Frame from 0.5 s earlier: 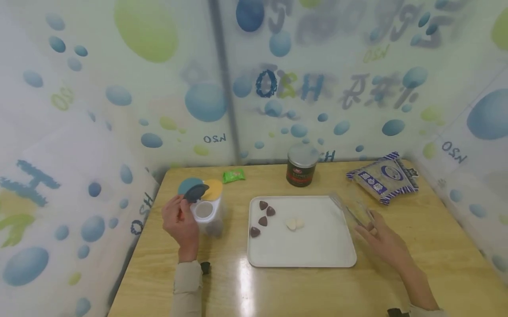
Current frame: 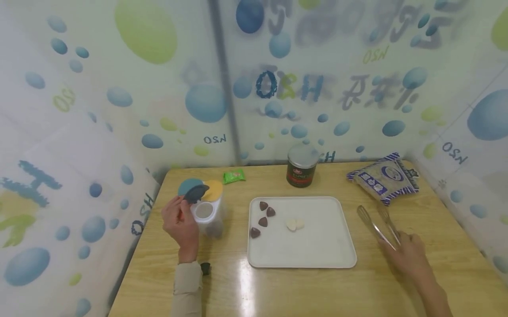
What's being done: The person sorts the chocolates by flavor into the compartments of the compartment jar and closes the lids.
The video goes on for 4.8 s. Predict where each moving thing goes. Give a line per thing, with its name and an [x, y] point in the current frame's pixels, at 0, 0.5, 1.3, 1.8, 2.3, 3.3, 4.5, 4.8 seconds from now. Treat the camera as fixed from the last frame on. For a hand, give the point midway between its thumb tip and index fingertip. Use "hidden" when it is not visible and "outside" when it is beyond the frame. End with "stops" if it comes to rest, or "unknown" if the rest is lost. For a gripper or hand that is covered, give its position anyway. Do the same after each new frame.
metal tongs: [387, 234] [386, 235] [390, 245] stops
right hand: [387, 236] [386, 240] [289, 205] [208, 189] [209, 191] [212, 184] [220, 193] [216, 202]

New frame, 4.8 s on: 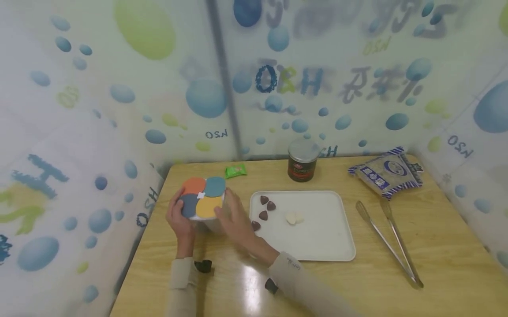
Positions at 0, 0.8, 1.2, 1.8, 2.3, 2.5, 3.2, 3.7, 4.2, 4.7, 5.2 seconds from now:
metal tongs: [391, 240] [391, 240] [391, 240] [391, 240] [391, 240] [391, 240] [391, 240] [391, 240] [388, 236] [386, 224] [346, 224]
right hand: [215, 197] [203, 199] [203, 193] [207, 190] [207, 193] [212, 198] [321, 215] [389, 230] [385, 241] [383, 231] [352, 233]

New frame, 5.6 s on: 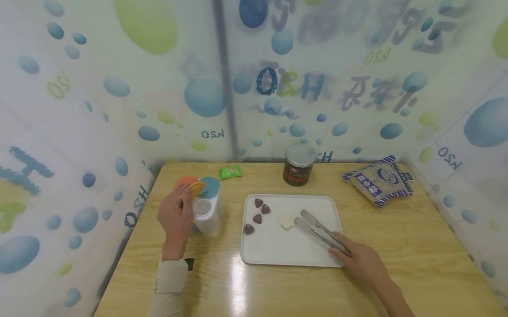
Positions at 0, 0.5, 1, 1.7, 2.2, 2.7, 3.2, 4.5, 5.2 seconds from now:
metal tongs: [323, 234] [313, 233] [313, 229] [278, 219] [281, 240] [282, 241] [267, 228] [234, 214] [261, 230]
white chocolate: [293, 221] [293, 221] [290, 219] [259, 237] [259, 237] [258, 235] [245, 221] hidden hidden
right hand: [327, 242] [318, 240] [316, 237] [282, 226] [287, 244] [286, 246] [273, 233] [241, 222] [265, 235]

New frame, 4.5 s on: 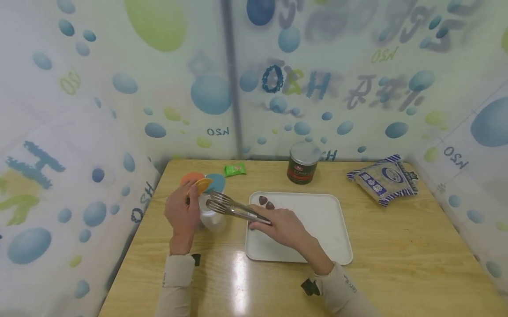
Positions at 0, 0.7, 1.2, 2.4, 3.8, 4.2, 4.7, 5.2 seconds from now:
metal tongs: [240, 210] [266, 226] [293, 227] [306, 229] [234, 207] [240, 207] [274, 210] [324, 220]
right hand: [246, 219] [270, 232] [297, 235] [307, 234] [240, 211] [245, 214] [275, 217] [324, 226]

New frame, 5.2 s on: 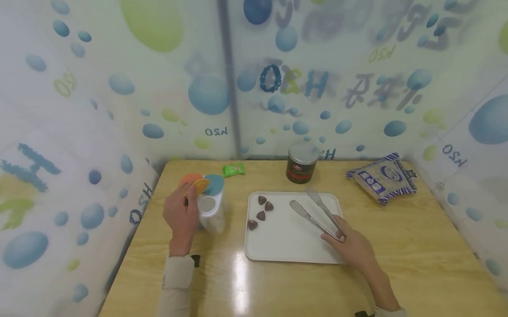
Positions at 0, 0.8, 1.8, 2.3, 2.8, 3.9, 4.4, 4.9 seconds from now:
metal tongs: [323, 219] [381, 236] [382, 244] stops
left hand: [190, 185] [190, 187] [192, 190] [192, 192] [193, 191] [191, 187] [187, 180] [182, 200]
right hand: [324, 225] [379, 238] [335, 212] [212, 188] [204, 185] [209, 176] [212, 191] [211, 182]

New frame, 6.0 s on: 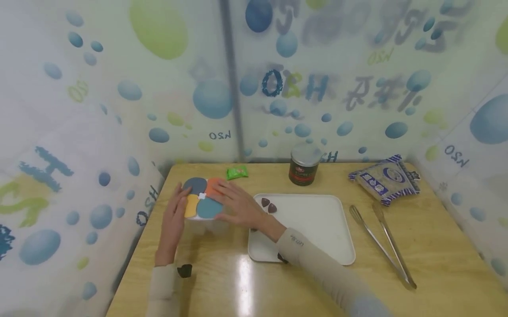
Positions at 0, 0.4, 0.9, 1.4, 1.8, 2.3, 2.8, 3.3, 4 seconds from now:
left hand: [185, 192] [204, 208] [205, 208] [193, 197] [200, 183] [195, 181] stops
right hand: [207, 206] [206, 205] [210, 203] [210, 201] [210, 200] [213, 201] [291, 220] [374, 230] [385, 252]

